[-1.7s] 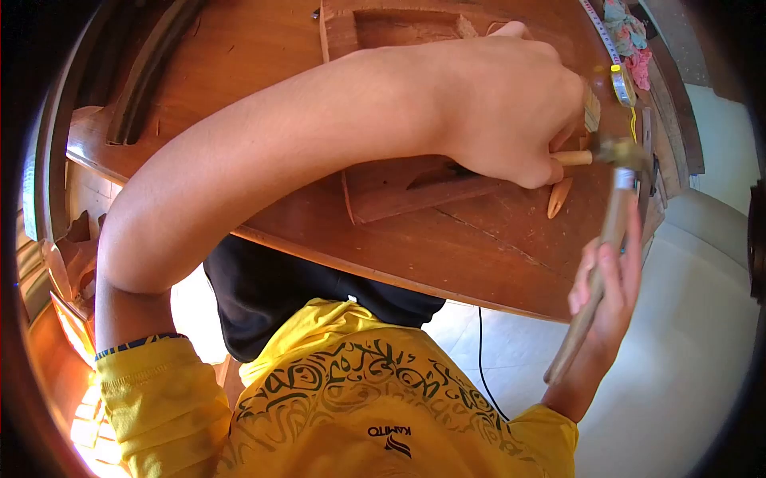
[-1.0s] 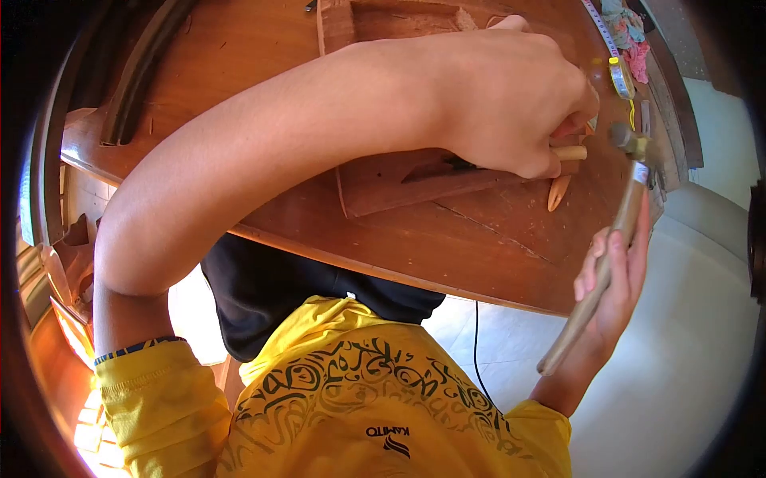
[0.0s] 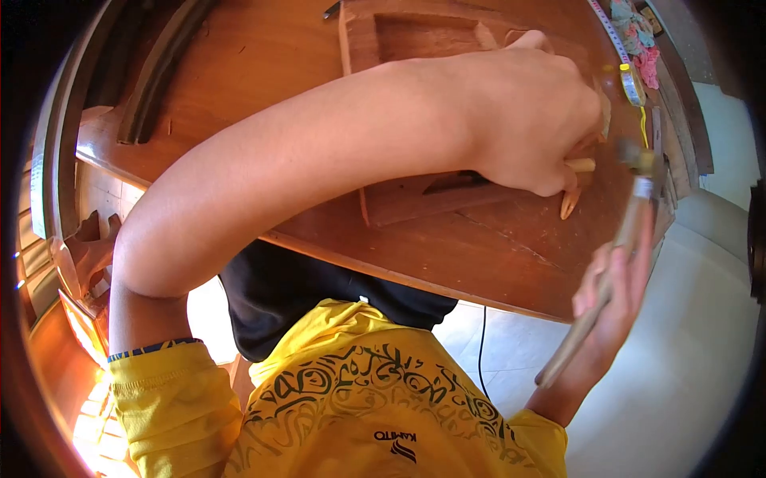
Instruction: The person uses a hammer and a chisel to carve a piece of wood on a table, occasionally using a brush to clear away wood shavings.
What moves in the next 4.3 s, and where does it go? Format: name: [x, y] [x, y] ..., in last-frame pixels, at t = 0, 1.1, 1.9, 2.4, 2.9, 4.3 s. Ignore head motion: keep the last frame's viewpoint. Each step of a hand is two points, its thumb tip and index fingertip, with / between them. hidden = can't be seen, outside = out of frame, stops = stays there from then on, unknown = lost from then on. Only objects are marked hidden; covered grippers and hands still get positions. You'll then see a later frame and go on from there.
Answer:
claw hammer with wooden handle: [622, 245] [607, 252] [615, 260] [624, 256] [609, 260] [600, 251]
left hand: [561, 182]/[556, 148] [584, 202]/[549, 159] [581, 196]/[550, 157] [560, 168]/[538, 150] [580, 169]/[543, 152] [583, 173]/[548, 139]
right hand: [621, 246]/[644, 208] [608, 261]/[629, 217] [611, 272]/[637, 224] [617, 259]/[640, 219] [602, 266]/[630, 226] [591, 263]/[619, 208]

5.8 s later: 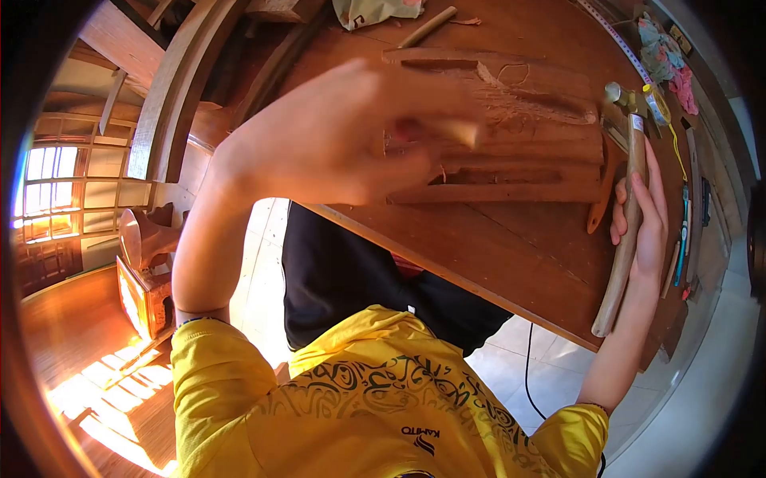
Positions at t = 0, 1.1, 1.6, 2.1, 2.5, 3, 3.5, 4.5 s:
claw hammer with wooden handle: [633, 197] [630, 192] [629, 194] [630, 192] [630, 190] [642, 215] [631, 270] [645, 276]
wooden-handled chisel: [452, 131] [464, 47] [485, 106] [487, 128] [560, 182] stops
left hand: [416, 142]/[444, 131] [471, 85]/[494, 31] [472, 150]/[475, 84] [474, 166]/[483, 87] [525, 194]/[549, 182] [536, 192]/[556, 180] [542, 189]/[556, 175] [535, 185]/[549, 170]
right hand: [637, 171]/[640, 138] [631, 172]/[636, 137] [628, 172]/[635, 139] [627, 170]/[634, 138] [628, 173]/[634, 140] [645, 212]/[656, 170] [629, 279]/[654, 239] [646, 280]/[667, 248]

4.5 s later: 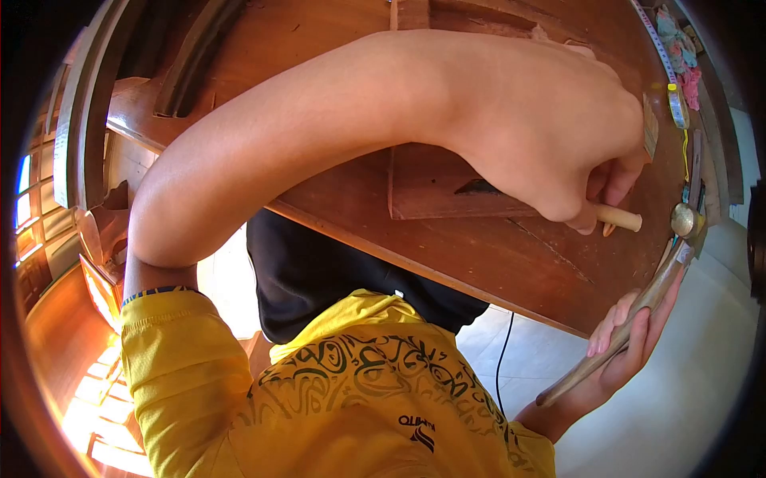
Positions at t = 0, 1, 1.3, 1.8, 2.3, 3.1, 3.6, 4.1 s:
claw hammer with wooden handle: [650, 296] [626, 295] [633, 292] [647, 297] [669, 198] [662, 200] [660, 207] [655, 208]
wooden-handled chisel: [608, 215] [595, 216] [594, 211] [586, 241] [325, 126] [435, 257] [447, 215] [432, 126]
left hand: [581, 209]/[593, 185] [570, 211]/[584, 185] [567, 210]/[575, 185] [562, 237]/[567, 195] [276, 135]/[312, 69] [458, 247]/[441, 187] [445, 206]/[452, 192] [457, 141]/[418, 77]
right hand: [654, 307]/[674, 269] [624, 307]/[652, 254] [636, 299]/[658, 260] [654, 302]/[677, 256] [674, 194]/[683, 149] [668, 193]/[677, 152] [664, 202]/[675, 155] [665, 198]/[671, 148]

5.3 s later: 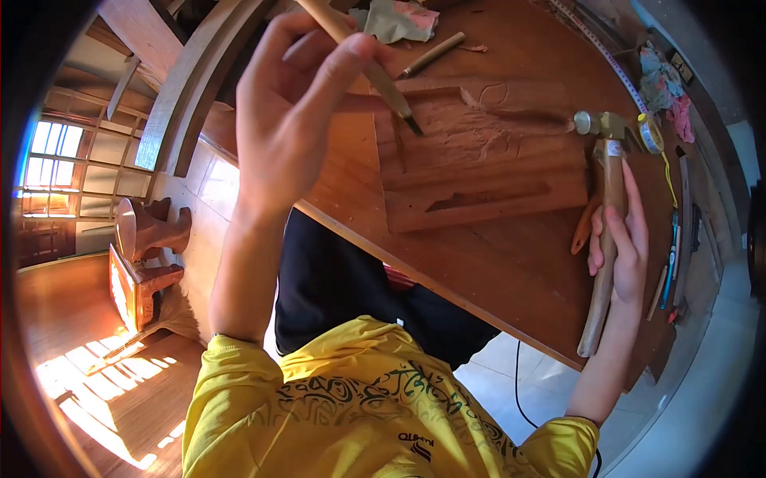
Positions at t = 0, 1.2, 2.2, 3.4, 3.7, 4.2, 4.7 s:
wooden-handled chisel: [365, 62] [420, 228] [419, 219] [399, 50] stops
wooden-handled chisel: [432, 55] [432, 55] [432, 55] outside [410, 64] [401, 169] [423, 257]
left hand: [355, 43]/[359, 27] [408, 236]/[426, 203] [429, 225]/[420, 207] outside [424, 108]/[420, 59] [399, 199]/[402, 165] [425, 224]/[430, 193]

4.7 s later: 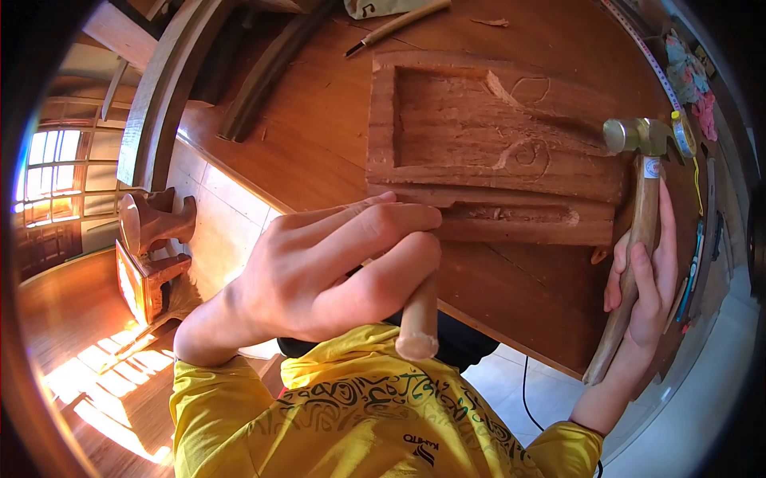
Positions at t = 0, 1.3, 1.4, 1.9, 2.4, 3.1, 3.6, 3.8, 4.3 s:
claw hammer with wooden handle: [642, 239] [553, 420] [562, 439] [600, 433] [695, 264] [678, 246] [676, 248] [675, 248] [655, 269]
wooden-handled chisel: [419, 305] [452, 249] [459, 249] [456, 231] [344, 136] [435, 264] [378, 171] [405, 251] [371, 202]
left hand: [424, 257]/[427, 234] [381, 246]/[442, 232] [382, 241]/[432, 228] [389, 233]/[427, 214] [349, 176]/[329, 133] [400, 223]/[414, 206] [370, 196]/[381, 156] [393, 216]/[392, 197] [361, 192]/[388, 158]
right hand: [642, 234]/[655, 182] [529, 426]/[540, 433] [523, 426]/[533, 437] [546, 435]/[615, 442] [686, 286]/[724, 193] [677, 261]/[694, 200] [677, 261]/[692, 201] [674, 264]/[692, 203] [624, 317]/[680, 221]

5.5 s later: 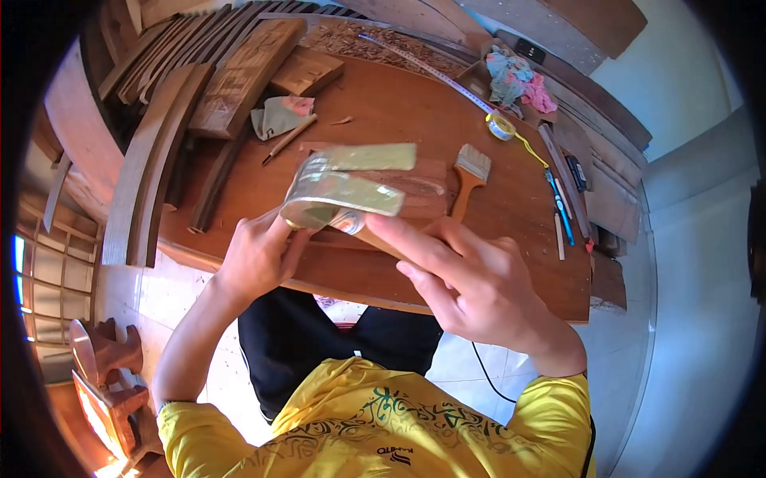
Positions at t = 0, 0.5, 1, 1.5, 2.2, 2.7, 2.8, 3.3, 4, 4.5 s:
claw hammer with wooden handle: [377, 237] [475, 181] [490, 181] [488, 185] [416, 234] [383, 238] [384, 239] [421, 194] [480, 191] [481, 194]
wooden-handled chisel: hidden [310, 193] [269, 215] [297, 251] [310, 219] [307, 215] [306, 214] [303, 210] [307, 208] [318, 203]
left hand: [304, 232]/[307, 218] [307, 217]/[298, 208] [282, 225]/[274, 206] [297, 235]/[301, 220] [307, 234]/[305, 211] [296, 237]/[297, 225] [297, 235]/[299, 225] [303, 229]/[299, 221] [295, 224]/[300, 208] [307, 220]/[312, 202]
right hand: [418, 266]/[383, 216] [467, 199]/[476, 137] [486, 184]/[492, 149] [487, 193]/[497, 156] [431, 271]/[415, 229] [418, 266]/[375, 224] [423, 266]/[378, 227] [434, 235]/[426, 166] [473, 195]/[478, 157] [478, 198]/[482, 164]

